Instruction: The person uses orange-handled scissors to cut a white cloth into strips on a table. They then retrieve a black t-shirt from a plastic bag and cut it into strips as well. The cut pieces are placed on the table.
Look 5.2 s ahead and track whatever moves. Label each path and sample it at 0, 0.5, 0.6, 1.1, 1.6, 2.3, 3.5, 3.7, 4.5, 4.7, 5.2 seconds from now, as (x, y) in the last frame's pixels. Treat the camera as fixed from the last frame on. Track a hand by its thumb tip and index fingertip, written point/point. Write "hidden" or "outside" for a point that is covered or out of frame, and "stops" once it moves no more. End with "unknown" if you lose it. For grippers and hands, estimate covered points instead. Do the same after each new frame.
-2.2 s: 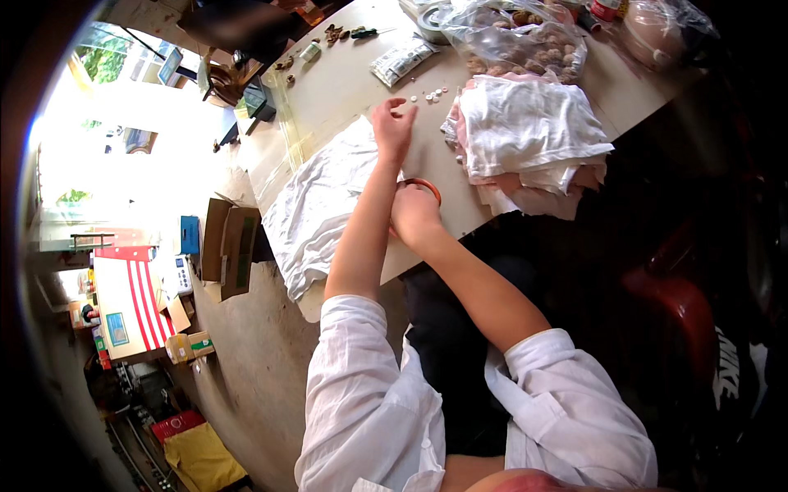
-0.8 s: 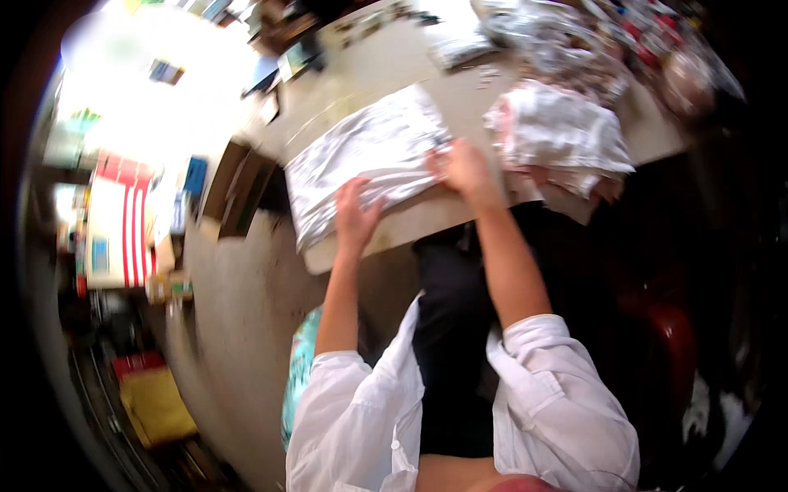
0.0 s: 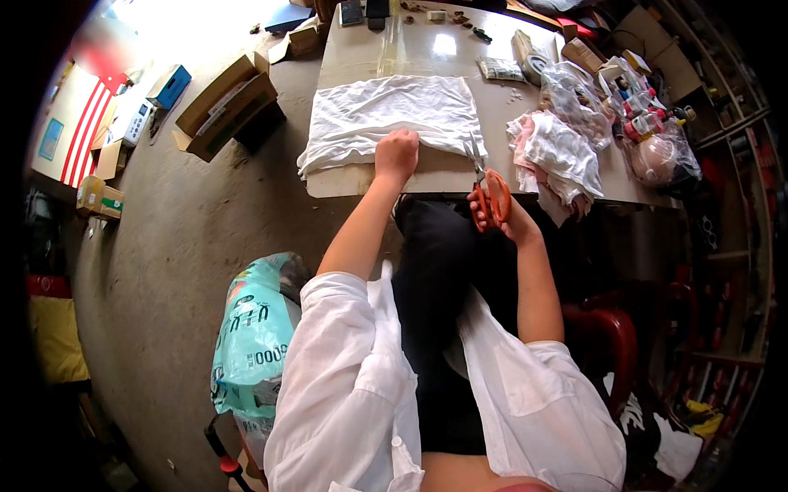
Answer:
orange-handled scissors: (484, 187) (460, 198) (449, 195) (440, 175) (426, 180) (426, 179) (428, 186) (427, 179) (421, 175) stops
white cloth: (392, 117) (392, 119) (392, 117) (400, 120) (402, 122) (404, 122) (405, 125) (405, 126) stops
left hand: (413, 144)/(411, 146) (416, 147)/(413, 148) (414, 142)/(413, 143) (395, 151)/(400, 144) (392, 152)/(393, 149) (404, 151)/(402, 151) (408, 155)/(405, 154) stops
right hand: (492, 173)/(474, 200) (465, 188)/(449, 213) (455, 187)/(441, 214) (445, 168)/(435, 196) (425, 169)/(415, 199) (425, 170)/(414, 200) (423, 172)/(423, 204) (423, 163)/(421, 197) (417, 159)/(412, 200) (416, 158)/(414, 193) (419, 166)/(412, 193)

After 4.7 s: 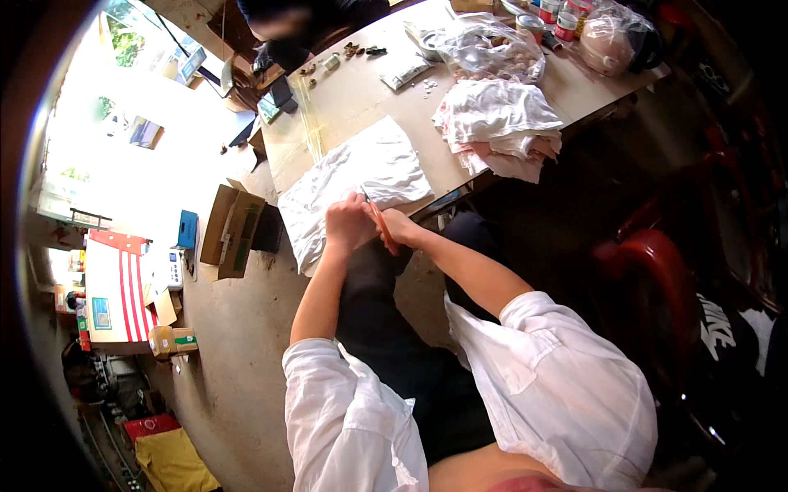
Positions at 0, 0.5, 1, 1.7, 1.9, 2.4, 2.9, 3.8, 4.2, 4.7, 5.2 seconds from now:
orange-handled scissors: (376, 215) (379, 215) (375, 215) (373, 204) (373, 205) (377, 208) (386, 204) (384, 191) (381, 190) (393, 189) (388, 189)
white cloth: (351, 182) (348, 187) (347, 187) (344, 195) stops
left hand: (364, 204)/(359, 204) (364, 207)/(361, 206) (361, 205)/(356, 201) (358, 196)/(355, 194) (360, 198)/(357, 199) (364, 199)/(359, 193) (379, 198)/(368, 197) (387, 201)/(382, 197) (387, 198)/(382, 197) (383, 193)/(368, 191) (375, 181)/(369, 183)
right hand: (363, 207)/(383, 232) (371, 210)/(383, 233) (364, 208)/(384, 239) (364, 201)/(372, 226) (365, 196)/(373, 223) (367, 207)/(383, 224) (373, 200)/(393, 216) (367, 182)/(392, 202) (367, 182)/(391, 201) (381, 184)/(401, 200) (379, 187)/(399, 205)

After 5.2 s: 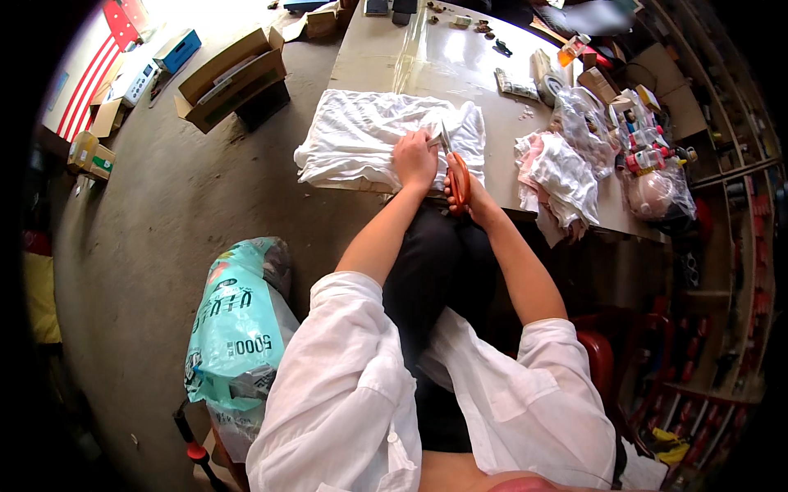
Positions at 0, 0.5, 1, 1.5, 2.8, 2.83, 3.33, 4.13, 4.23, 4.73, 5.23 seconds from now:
orange-handled scissors: (453, 165) (446, 152) (444, 150) (441, 142) (446, 117) (445, 117) (446, 116) (492, 113) (487, 111) (493, 114) (542, 72)
white cloth: (392, 138) (391, 136) (387, 136) (390, 140) (388, 137) (387, 137) (389, 140) (386, 142) (385, 140) (391, 139) (369, 135)
cut piece of white cloth: hidden hidden hidden hidden hidden hidden hidden (463, 155) (461, 153) (467, 154) (492, 102)
right hand: (450, 157)/(448, 184) (441, 136)/(441, 168) (439, 140)/(440, 176) (433, 126)/(444, 161) (437, 105)/(448, 137) (438, 105)/(448, 138) (438, 102)/(446, 130) (468, 122)/(491, 129) (462, 127)/(485, 131) (470, 126)/(477, 126) (521, 77)/(532, 84)

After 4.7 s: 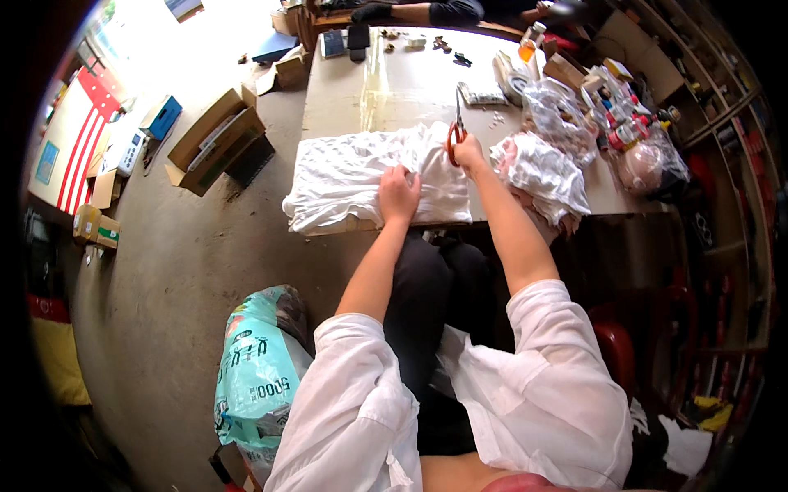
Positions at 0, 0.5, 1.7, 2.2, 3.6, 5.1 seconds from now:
orange-handled scissors: (457, 129) (489, 78) (571, 215) (544, 174) (451, 163) (477, 171)
white cloth: (363, 178) (342, 179) (343, 176) (345, 175) (369, 156) (392, 161)
cut piece of white cloth: (441, 175) (447, 120) (531, 171) stops
left hand: (410, 177)/(401, 176) (401, 174)/(393, 180) (397, 177)/(390, 180) (402, 178)/(393, 179) (417, 149)/(412, 153) (409, 200)/(405, 186)
right hand: (438, 146)/(445, 145) (469, 89)/(482, 92) (557, 201)/(566, 213) (532, 170)/(540, 177) (449, 158)/(445, 169) (468, 168)/(466, 176)

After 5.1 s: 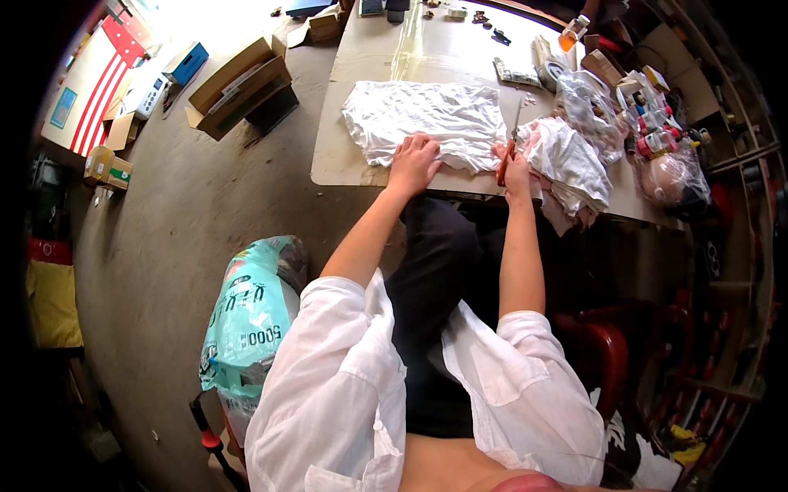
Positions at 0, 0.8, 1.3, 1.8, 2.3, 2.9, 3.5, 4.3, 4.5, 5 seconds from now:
orange-handled scissors: (510, 148) (486, 163) (446, 197) (446, 179) (444, 171) (442, 173) (444, 170) (438, 174) (437, 167) (432, 159)
left hand: (437, 164)/(435, 149) (419, 153)/(422, 146) (419, 145)/(418, 144) (428, 152)/(425, 145) (430, 151)/(429, 145) (431, 151)/(431, 147) (429, 152)/(431, 148) (421, 145)/(425, 138) (421, 147)/(422, 141) (424, 145)/(423, 144)
right hand: (502, 143)/(498, 151) (480, 162)/(476, 175) (449, 189)/(438, 214) (444, 166)/(437, 195) (441, 158)/(435, 186) (428, 166)/(440, 189) (437, 152)/(438, 185) (429, 165)/(440, 193) (430, 151)/(434, 185) (425, 142)/(430, 175)

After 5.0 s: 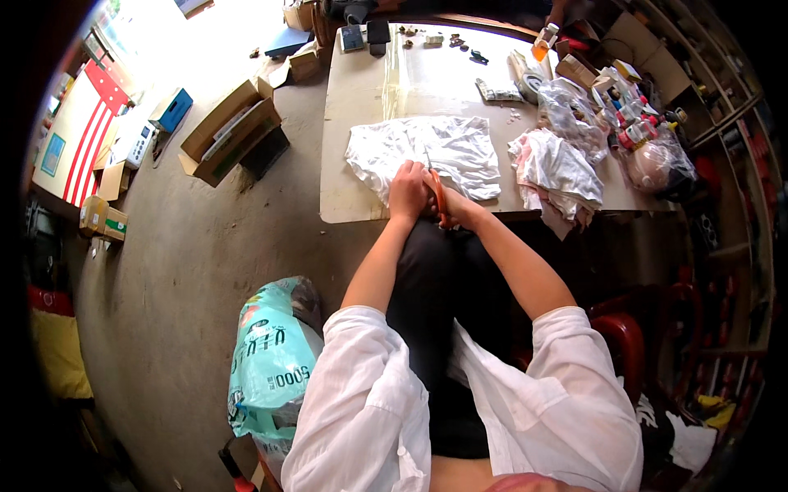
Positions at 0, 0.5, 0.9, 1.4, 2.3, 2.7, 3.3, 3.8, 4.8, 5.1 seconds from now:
orange-handled scissors: (435, 186) (426, 183) (437, 177) (447, 177) (435, 193) (437, 187) (437, 190) (442, 186) (476, 191) (468, 194)
left hand: (424, 173)/(423, 173) (422, 175)/(418, 170) (422, 179)/(414, 165) (433, 172)/(420, 164) (422, 165)/(415, 156) (425, 175)/(424, 169) (421, 179)/(415, 164) (416, 169)/(409, 162) (431, 170)/(415, 167) (453, 144)/(443, 125)
right hand: (427, 170)/(434, 202) (417, 181)/(429, 210) (431, 154)/(427, 192) (448, 155)/(440, 193) (424, 181)/(431, 212) (433, 174)/(435, 208) (430, 180)/(434, 208) (441, 172)/(431, 199) (489, 172)/(466, 199) (481, 175)/(455, 197)

